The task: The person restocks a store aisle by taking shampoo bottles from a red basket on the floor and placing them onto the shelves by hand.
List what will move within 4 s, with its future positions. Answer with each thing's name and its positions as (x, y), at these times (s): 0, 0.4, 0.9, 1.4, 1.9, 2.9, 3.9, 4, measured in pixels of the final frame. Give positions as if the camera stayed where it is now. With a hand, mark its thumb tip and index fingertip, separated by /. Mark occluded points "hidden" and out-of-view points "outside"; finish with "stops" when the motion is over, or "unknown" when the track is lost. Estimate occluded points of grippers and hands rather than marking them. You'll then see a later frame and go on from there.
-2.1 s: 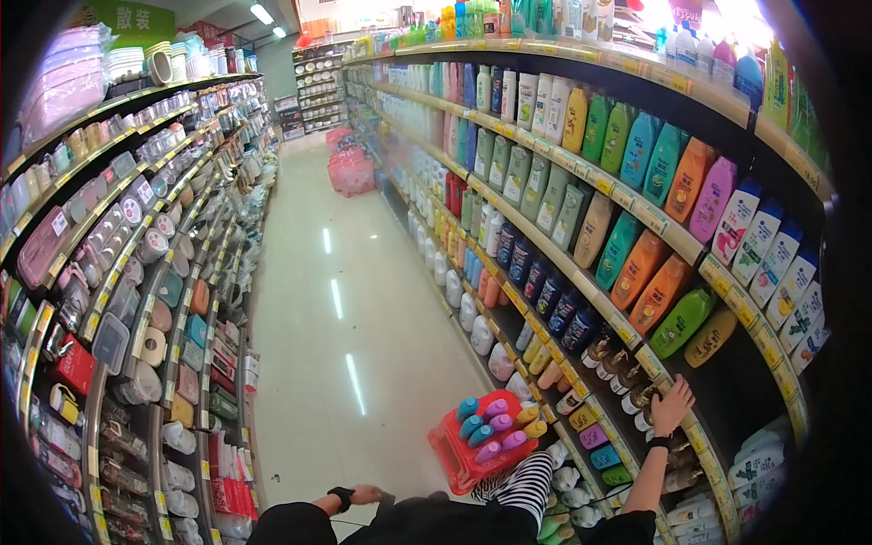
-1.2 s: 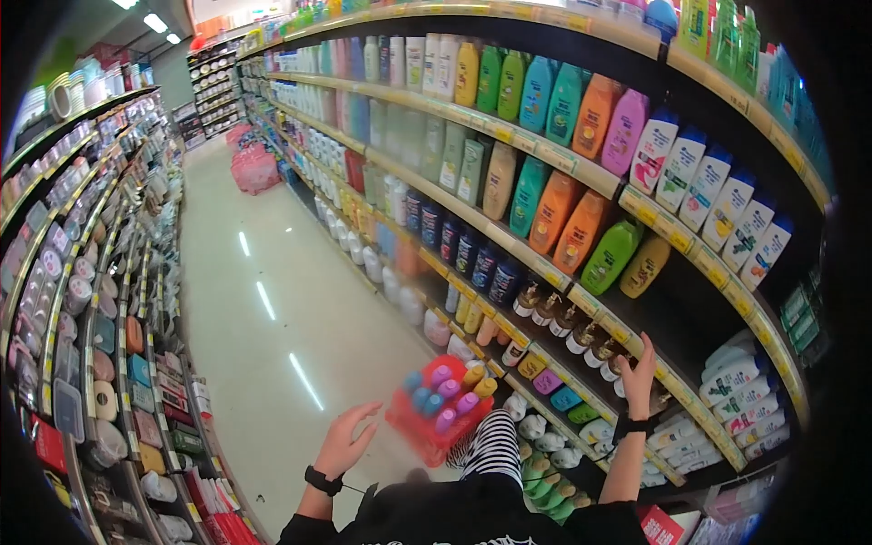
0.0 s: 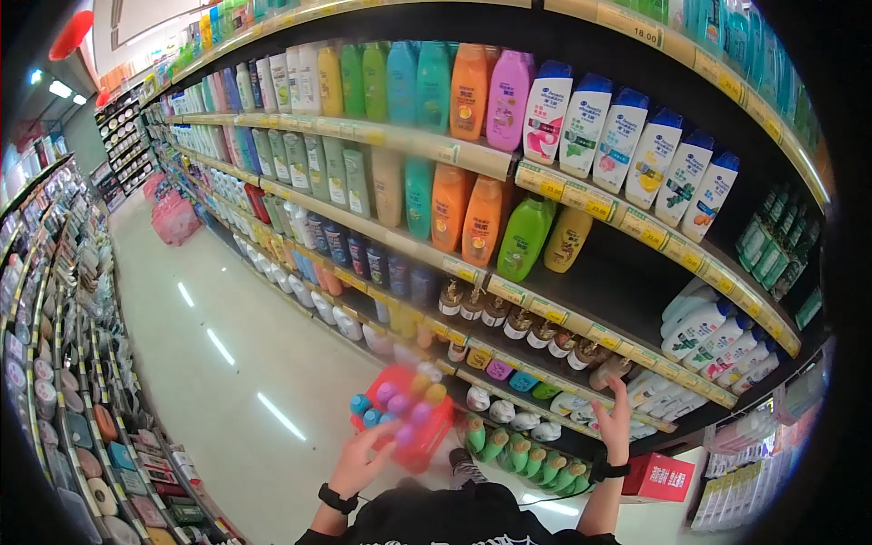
yellow shampoo bottle: (567, 238) (567, 238) (567, 238) (567, 238) (579, 245) (588, 254) (593, 268) (593, 266)
left hand: (393, 445)/(395, 424) (475, 411)/(479, 388) (562, 314)/(564, 291) (588, 254)/(577, 222) (593, 240)/(582, 219) (599, 265)/(585, 234) (585, 284)/(589, 250) (587, 282)/(590, 247)
right hand: (596, 403)/(612, 378) (607, 355)/(618, 329) (600, 294)/(607, 266) (594, 262)/(594, 244) (586, 263)/(585, 244) (586, 271)/(593, 249) (596, 277)/(606, 250) (597, 276)/(606, 246)

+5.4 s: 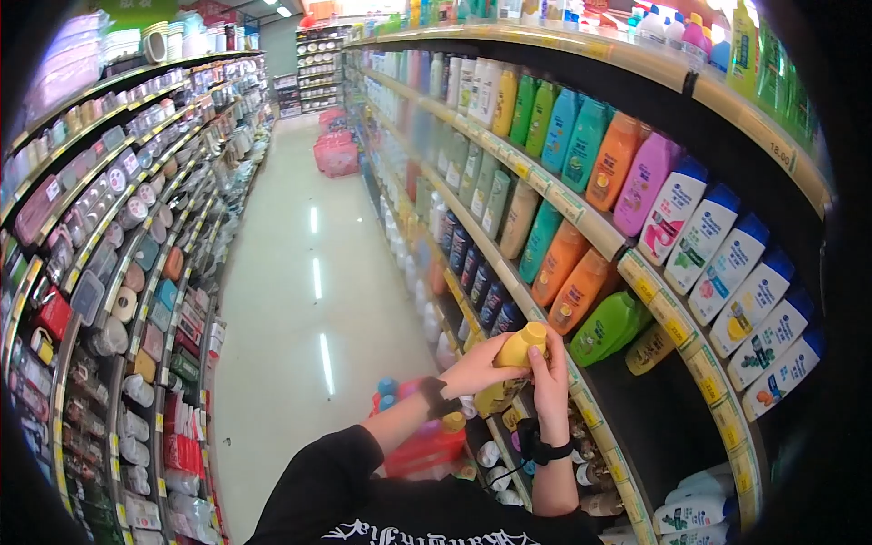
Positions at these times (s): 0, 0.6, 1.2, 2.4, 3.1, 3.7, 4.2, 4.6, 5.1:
yellow shampoo bottle: (510, 364) (460, 362) (459, 364) (450, 354) (444, 385) stops
left hand: (525, 372)/(524, 340) (475, 363)/(471, 336) (473, 367)/(469, 345) (455, 363)/(454, 346) (448, 389)/(448, 380) (447, 394)/(442, 387) (448, 390)/(445, 384) (472, 374)/(469, 365) (540, 364)/(542, 347)
right hand: (533, 347)/(539, 324) (478, 342)/(478, 321) (475, 344)/(475, 327) (458, 354)/(461, 340) (449, 382)/(449, 377) (449, 386)/(445, 379) (447, 387)/(448, 373) (470, 381)/(468, 370) (524, 380)/(525, 366)

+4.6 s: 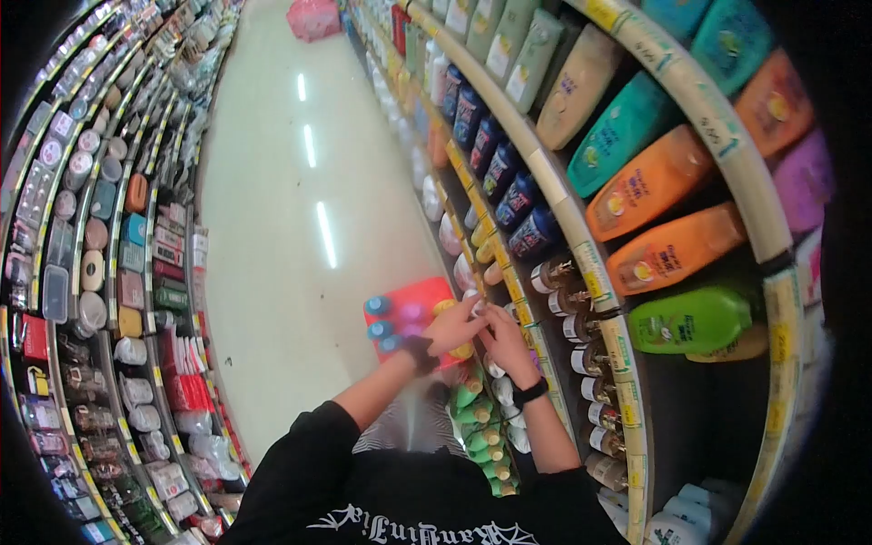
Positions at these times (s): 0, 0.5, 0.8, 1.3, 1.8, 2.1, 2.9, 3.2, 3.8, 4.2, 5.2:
yellow shampoo bottle: (729, 349) (729, 349) (729, 349) (729, 349) (729, 349) (729, 349) (713, 382) (724, 398) (713, 430) (692, 451) (637, 469)
left hand: (486, 319)/(480, 297) (596, 381)/(600, 334) (644, 428)/(660, 381) (697, 444)/(712, 408) (751, 377)/(751, 362) (737, 356)/(741, 325) (723, 384)/(724, 368) (714, 413)/(736, 386) (689, 437)/(719, 406) (670, 452)/(701, 430) (628, 460)/(666, 430)
right hand: (482, 328)/(480, 312) (563, 380)/(569, 357) (614, 420)/(623, 398) (681, 448)/(701, 425) (733, 389)/(732, 373) (738, 377)/(743, 362) (736, 387)/(737, 370) (721, 407)/(725, 392) (707, 447)/(734, 430) (683, 471)/(712, 453) (626, 502)/(664, 484)

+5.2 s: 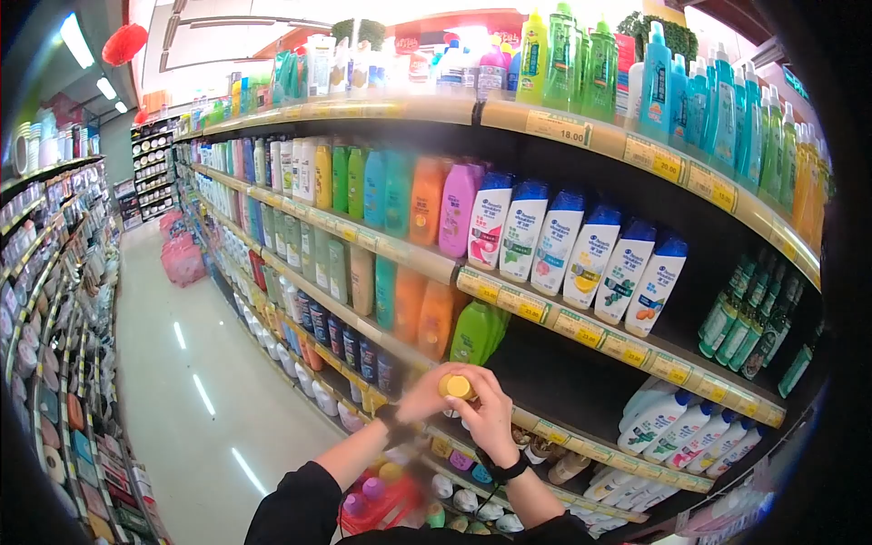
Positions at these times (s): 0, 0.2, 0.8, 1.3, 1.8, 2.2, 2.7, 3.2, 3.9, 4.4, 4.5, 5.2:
yellow shampoo bottle: (455, 390) (436, 397) (396, 402) (353, 399) (334, 400) (334, 410) (334, 418) (347, 433) (347, 440) stops
left hand: (464, 399)/(472, 374) (444, 406)/(448, 378) (411, 415)/(409, 390) (369, 409)/(364, 384) (349, 407)/(341, 390) (345, 418)/(338, 402) (341, 422)/(335, 414) (352, 447)/(344, 432) (362, 449)/(350, 438) (334, 454)/(326, 440) (329, 460)/(320, 445) (330, 462)/(314, 438)
right hand: (455, 398)/(460, 376) (434, 405)/(438, 384) (397, 405)/(398, 386) (357, 399)/(351, 384) (338, 400)/(333, 384) (339, 408)/(332, 396) (335, 416)/(330, 406) (350, 432)/(344, 423) (356, 437)/(348, 428) (376, 425)/(374, 420) (387, 424)/(384, 419) (465, 403)/(456, 395)

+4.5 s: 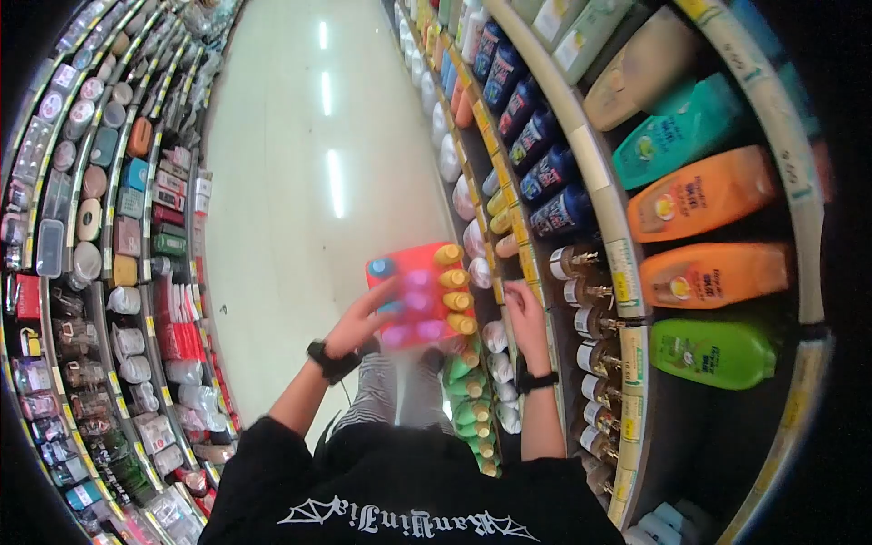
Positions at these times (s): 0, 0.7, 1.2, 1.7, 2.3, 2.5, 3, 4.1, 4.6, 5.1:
left hand: (394, 316)/(397, 279) (363, 478)/(355, 428) (427, 507)/(444, 462) (387, 515)/(418, 478) (347, 520)/(385, 493) (359, 531)/(400, 507) outside/(430, 520) outside/(304, 501) (242, 534)/(275, 470) (261, 529)/(309, 475)
right hand: (507, 297)/(508, 285) (622, 451)/(627, 433) (626, 478)/(630, 463) (587, 541)/(598, 529) outside outside outside unknown

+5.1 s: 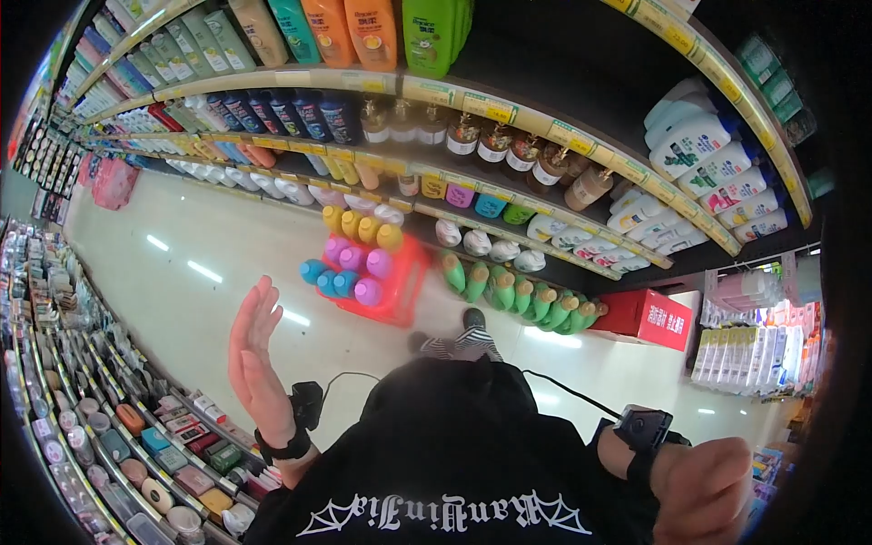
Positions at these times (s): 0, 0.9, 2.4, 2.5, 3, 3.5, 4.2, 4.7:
white shampoo bottle with blue pump: (677, 112) (677, 112) (681, 178) (680, 183) (715, 220) (715, 267) (662, 342) (662, 349)
left hand: (240, 349)/(251, 290) (573, 259)/(554, 206) (680, 185)/(687, 152) (677, 186)/(691, 156) (715, 217)/(736, 186) (718, 305)/(719, 260) (644, 385)/(653, 324) (637, 400)/(649, 335)

